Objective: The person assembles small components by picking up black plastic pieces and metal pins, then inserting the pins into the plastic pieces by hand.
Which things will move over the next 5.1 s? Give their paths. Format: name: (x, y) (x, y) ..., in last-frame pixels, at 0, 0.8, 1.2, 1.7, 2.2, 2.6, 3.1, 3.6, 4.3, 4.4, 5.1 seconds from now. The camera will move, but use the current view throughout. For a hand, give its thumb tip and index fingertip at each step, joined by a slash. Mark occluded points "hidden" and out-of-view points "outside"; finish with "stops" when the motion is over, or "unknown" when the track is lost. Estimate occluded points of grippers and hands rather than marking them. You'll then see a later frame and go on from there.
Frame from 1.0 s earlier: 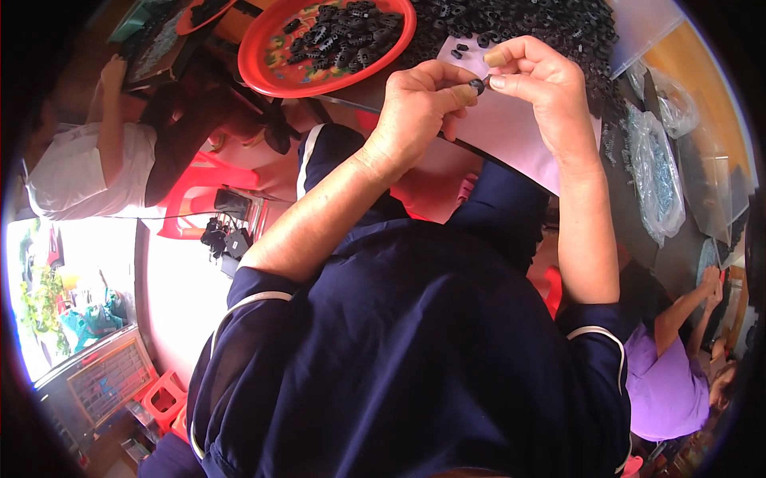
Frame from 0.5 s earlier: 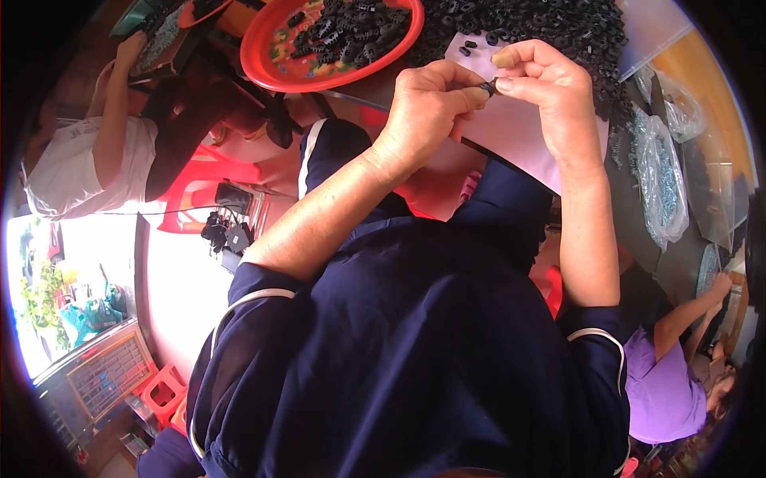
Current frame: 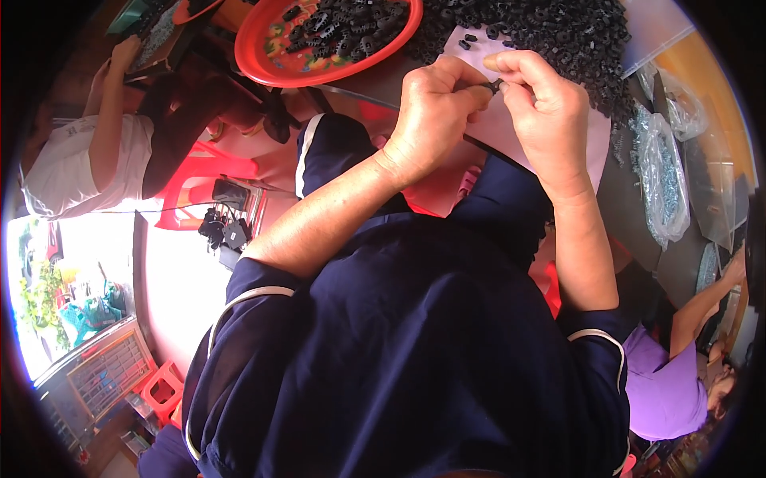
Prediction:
black plastic link assembly: hidden hidden hidden hidden hidden hidden hidden (514, 77) (501, 91) (497, 91) (488, 85)
left hand: (484, 94)/(485, 92) (484, 92)/(483, 90) (485, 100)/(482, 95) (380, 20)/(384, 2) (499, 71)/(493, 65) (508, 66)/(496, 60) (482, 25)/(468, 15) (506, 82)/(501, 77) (495, 100)/(495, 94) (493, 98)/(493, 93) (489, 96)/(484, 88)
right hand: (510, 81)/(496, 63) (507, 91)/(504, 69) (504, 114)/(496, 83) (570, 108)/(571, 91) (554, 92)/(550, 79) (531, 74)/(522, 63) (543, 75)/(534, 68) (530, 75)/(520, 69) (519, 85)/(511, 80) (518, 84)/(510, 78) (506, 86)/(505, 79)

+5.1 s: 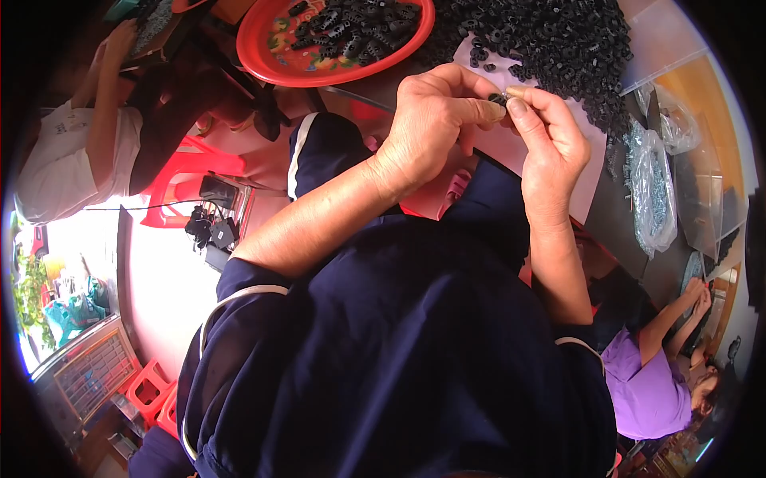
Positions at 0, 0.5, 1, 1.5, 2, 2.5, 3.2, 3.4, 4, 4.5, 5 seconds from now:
black plastic link assembly: (497, 99) (490, 105) (491, 105) (478, 98) (480, 100) (465, 31) (483, 64) (478, 79) (487, 89) stops
left hand: (497, 111)/(492, 102) (490, 117)/(485, 107) (491, 122)/(484, 108) (482, 112)/(476, 105) (483, 112)/(476, 104) (458, 37)/(464, 39) (477, 68)/(475, 66) (477, 82)/(478, 76) (481, 93)/(480, 90) (485, 100)/(484, 96) (481, 100)/(479, 96)
right hand: (514, 102)/(513, 94) (509, 105)/(508, 94) (515, 106)/(516, 101) (501, 81)/(508, 92) (491, 64)/(501, 64) (447, 105)/(441, 102) (462, 125)/(463, 120) (511, 92)/(509, 79) (508, 80)/(500, 68) (508, 87)/(500, 68) (511, 86)/(495, 70)

